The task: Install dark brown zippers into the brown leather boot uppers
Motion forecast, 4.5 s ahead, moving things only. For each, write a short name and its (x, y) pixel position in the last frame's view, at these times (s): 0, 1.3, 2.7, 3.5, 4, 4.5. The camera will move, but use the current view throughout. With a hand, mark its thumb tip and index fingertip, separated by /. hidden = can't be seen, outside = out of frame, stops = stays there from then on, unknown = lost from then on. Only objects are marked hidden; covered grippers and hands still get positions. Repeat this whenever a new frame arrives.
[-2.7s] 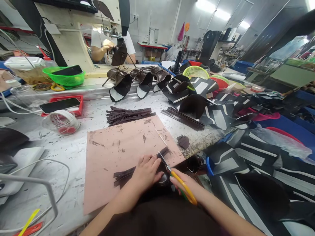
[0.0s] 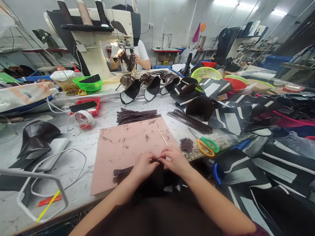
brown leather boot upper with strap: (154, 178) (142, 189) (136, 152) stops
dark brown zipper: (129, 171) (110, 184) hidden hidden hidden hidden
left hand: (157, 162)/(158, 163) (147, 181)/(154, 170) (125, 175)/(125, 176) (120, 149)/(123, 150) (99, 201)/(94, 206) (114, 145)/(116, 137)
right hand: (160, 158)/(160, 159) (185, 176)/(190, 183) (153, 162)/(157, 166) (124, 169)/(123, 167) (124, 171)/(123, 172) (122, 173)/(124, 174)

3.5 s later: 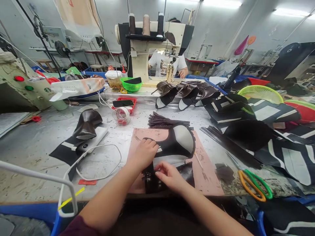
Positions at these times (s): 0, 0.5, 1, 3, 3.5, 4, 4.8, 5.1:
brown leather boot upper with strap: (170, 157) (168, 156) (169, 158) (175, 171) (175, 171) (176, 169) (172, 162) (172, 161)
left hand: (153, 150)/(156, 151) (132, 197)/(127, 200) (149, 144)/(152, 137) (152, 190)/(153, 180) (168, 199)/(162, 177) (170, 207)/(166, 179) (182, 204)/(179, 173) (187, 204)/(182, 173)
right hand: (157, 173)/(156, 170) (156, 175)/(154, 175) (155, 176)/(156, 178) unknown

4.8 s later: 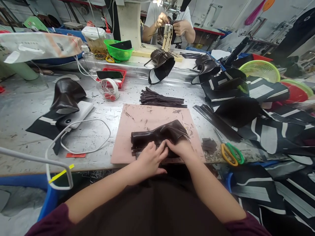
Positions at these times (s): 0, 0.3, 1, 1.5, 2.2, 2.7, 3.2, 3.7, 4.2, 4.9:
thin white marking pen: hidden hidden hidden hidden (190, 130) (214, 121) (165, 143) (158, 146) (158, 146) (165, 142)
left hand: (166, 171)/(166, 148) (171, 171)/(169, 148) (176, 170)/(171, 148) (176, 169)/(172, 147) (169, 163)/(169, 147) (152, 168)/(153, 156) stops
right hand: (166, 140)/(167, 135) (175, 137)/(172, 130) (173, 134)/(172, 127) (178, 135)/(174, 128) (191, 129)/(190, 130) (197, 128)/(198, 130) (155, 145)/(155, 149) (154, 146)/(153, 149) (154, 145)/(153, 149) (157, 142)/(157, 147)

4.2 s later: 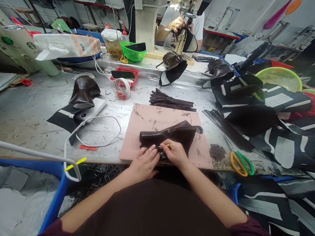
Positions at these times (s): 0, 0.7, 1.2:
thin white marking pen: (167, 146) (174, 143) (170, 144)

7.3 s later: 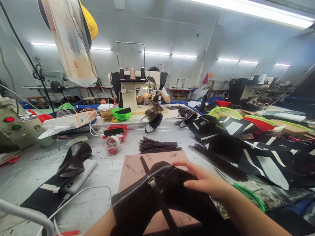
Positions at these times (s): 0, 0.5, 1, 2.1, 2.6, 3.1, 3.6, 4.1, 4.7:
brown leather boot upper with strap: (160, 193) (174, 108) (170, 120) stops
dark brown zipper: hidden hidden hidden (162, 159) (169, 208) (176, 213) (176, 210) (178, 205) (170, 209)
dark brown zipper: hidden hidden hidden (160, 158) (169, 206) (171, 204) (179, 174) (181, 159) (167, 158)
right hand: (187, 183)/(174, 163) (180, 107)/(183, 101) (190, 190)/(178, 174) (168, 163)/(163, 165) (178, 202)/(175, 206) (177, 204)/(174, 203) (182, 171)/(182, 173) (177, 153)/(173, 149) (174, 197)/(167, 195)

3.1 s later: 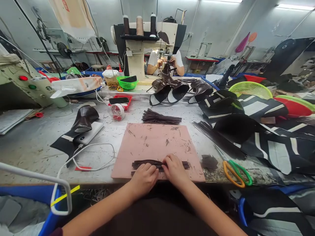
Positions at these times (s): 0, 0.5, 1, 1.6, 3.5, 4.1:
dark brown zipper: (159, 163) (171, 142) (177, 130) (164, 129) stops
brown leather boot upper: (80, 128) (80, 128) (80, 128) (80, 128) (77, 123) (137, 122)
left hand: (157, 175)/(157, 173) (159, 179)/(158, 174) (154, 173)/(162, 167) (151, 168)/(151, 167) (66, 112)/(70, 112) (170, 206)/(163, 161)
right hand: (165, 164)/(163, 163) (174, 140)/(174, 142) (173, 125)/(170, 121) (164, 159)/(158, 157) (164, 178)/(162, 166) (189, 137)/(163, 138)

